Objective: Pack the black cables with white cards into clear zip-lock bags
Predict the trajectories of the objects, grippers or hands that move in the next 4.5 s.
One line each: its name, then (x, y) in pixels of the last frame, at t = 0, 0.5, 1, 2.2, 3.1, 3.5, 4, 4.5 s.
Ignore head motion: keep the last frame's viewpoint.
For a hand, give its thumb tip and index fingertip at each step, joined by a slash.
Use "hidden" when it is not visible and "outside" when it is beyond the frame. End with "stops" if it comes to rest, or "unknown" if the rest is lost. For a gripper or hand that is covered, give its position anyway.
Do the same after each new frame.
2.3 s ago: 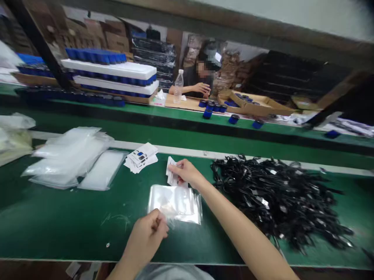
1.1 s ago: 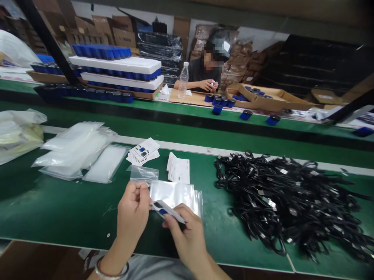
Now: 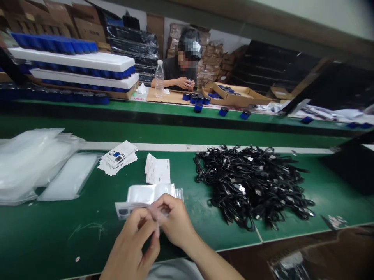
clear zip-lock bag: (136, 210) (135, 204) (136, 203) (153, 203) (152, 218) (151, 217) (151, 215) (152, 226)
white printed card: (133, 210) (132, 204) (133, 203) (145, 198) (151, 222) (150, 221) (150, 220) (152, 230)
coiled black cable: hidden (187, 167) (158, 214) (151, 207) (151, 221) (150, 221) (150, 221) (151, 230)
left hand: (153, 229)/(157, 233) (152, 210)/(152, 220) (147, 212)/(152, 209) (153, 224)/(157, 229) (147, 207)/(152, 212) (140, 204)/(142, 212) (140, 209)/(143, 216) (145, 206)/(148, 218)
right hand: (151, 209)/(148, 209) (192, 168)/(190, 170) (164, 215)/(156, 208) (160, 210)/(164, 207) (164, 204)/(163, 211) (167, 203)/(165, 210) (165, 202)/(164, 212) (162, 203)/(162, 215)

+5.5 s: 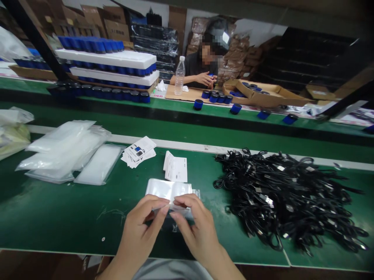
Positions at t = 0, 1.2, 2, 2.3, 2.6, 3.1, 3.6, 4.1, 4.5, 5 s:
clear zip-lock bag: (172, 218) (169, 227) hidden hidden hidden hidden hidden hidden hidden hidden
white printed card: (172, 221) (169, 231) hidden hidden hidden hidden hidden hidden hidden hidden
coiled black cable: (171, 222) (169, 232) hidden hidden hidden hidden hidden hidden hidden hidden
clear zip-lock bag: hidden hidden (169, 198) (169, 198) (172, 196) (159, 212) (161, 220) (164, 220) (165, 220) (167, 215)
right hand: (177, 212)/(173, 206) (177, 212)/(173, 217) (170, 212)/(163, 208) (171, 213)/(164, 212) (173, 215)/(163, 217) (179, 213)/(174, 208) (162, 221)/(166, 214) (167, 219)/(166, 228) (169, 217)/(165, 230) (170, 219)/(161, 227)

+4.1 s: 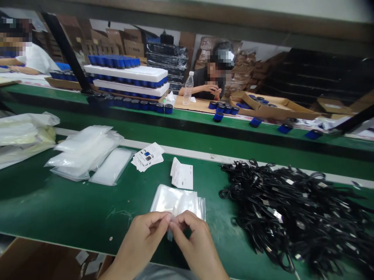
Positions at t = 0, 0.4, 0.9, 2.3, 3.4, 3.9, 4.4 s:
clear zip-lock bag: (169, 224) (171, 224) (173, 220) (155, 205) (153, 183) (150, 182) (154, 189)
white printed card: hidden (185, 176) (185, 176) (184, 175) (164, 219) (166, 218) (176, 216)
left hand: (171, 216)/(174, 230) (171, 221)/(174, 216) (174, 225)/(178, 218) (159, 211)/(154, 226) (150, 195)/(151, 202) (149, 191)/(149, 199) (162, 206)/(161, 215)
right hand: (173, 223)/(172, 232) (175, 221)/(171, 234) (176, 223)/(168, 230) (182, 180)/(185, 191) (169, 219)/(173, 230) (165, 227)/(163, 237) (181, 221)/(177, 230)

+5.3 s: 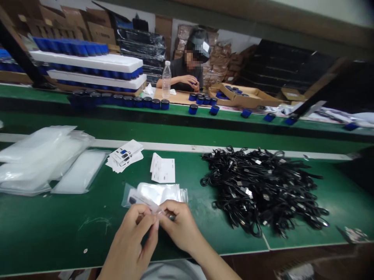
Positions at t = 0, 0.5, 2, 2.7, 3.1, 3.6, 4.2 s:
clear zip-lock bag: (140, 200) (140, 199) (147, 200) (157, 225) (159, 221) stops
white printed card: (142, 201) (140, 198) (144, 198) (155, 228) (157, 225) stops
coiled black cable: hidden hidden (154, 207) (154, 228) (155, 225) (160, 225) (158, 224)
left hand: (153, 223)/(156, 226) (154, 210)/(154, 218) (156, 219)/(161, 220) (158, 212)/(152, 220) (149, 208)/(151, 213) (154, 205)/(157, 213) (153, 207)/(157, 212)
right hand: (158, 214)/(154, 217) (194, 187)/(186, 176) (165, 213)/(156, 218) (165, 220)/(165, 214) (173, 208)/(173, 217) (169, 206)/(169, 215) (169, 204)/(167, 213)

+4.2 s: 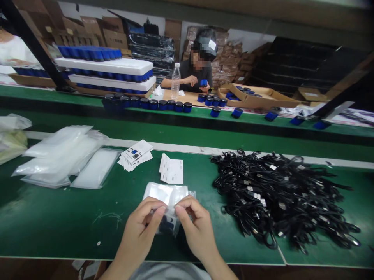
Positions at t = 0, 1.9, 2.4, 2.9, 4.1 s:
clear zip-lock bag: hidden (163, 203) (152, 210) (155, 202) (168, 216)
left hand: (162, 207)/(166, 212) (112, 270)/(142, 233) (150, 207)/(155, 205) (151, 228)/(153, 217) (168, 217)/(168, 230)
right hand: (178, 205)/(176, 214) (166, 215)/(159, 219) (174, 214)/(183, 206) (167, 216)/(164, 221) (174, 223)/(165, 218)

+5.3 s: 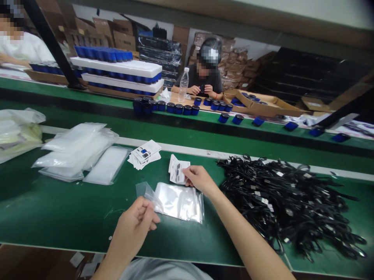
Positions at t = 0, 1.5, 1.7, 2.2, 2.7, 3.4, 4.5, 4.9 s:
clear zip-lock bag: (149, 196) (151, 182) (162, 189) (169, 204) (168, 195) (166, 193) (159, 196) (163, 197)
white printed card: (182, 172) (173, 206) (173, 199) (172, 205) (169, 194) (168, 193) (160, 196) (163, 197)
pile of black cables: (288, 206) (288, 206) (288, 206) (288, 206) (287, 195) (276, 193) (280, 194) (280, 194)
coiled black cable: hidden hidden hidden hidden hidden hidden (282, 225) (274, 224)
left hand: (156, 203)/(154, 215) (164, 199)/(163, 209) (175, 211)/(175, 218) (181, 225)/(182, 225) (179, 217)/(176, 217) (180, 209)/(176, 212) (172, 210)/(169, 211) (175, 209)/(172, 213)
right hand: (184, 169)/(186, 179) (180, 212)/(173, 218) (183, 214)/(177, 221) (185, 214)/(188, 208) (256, 206)/(263, 200) (212, 198)/(217, 184) (280, 231)/(291, 230) (271, 219)/(276, 215)

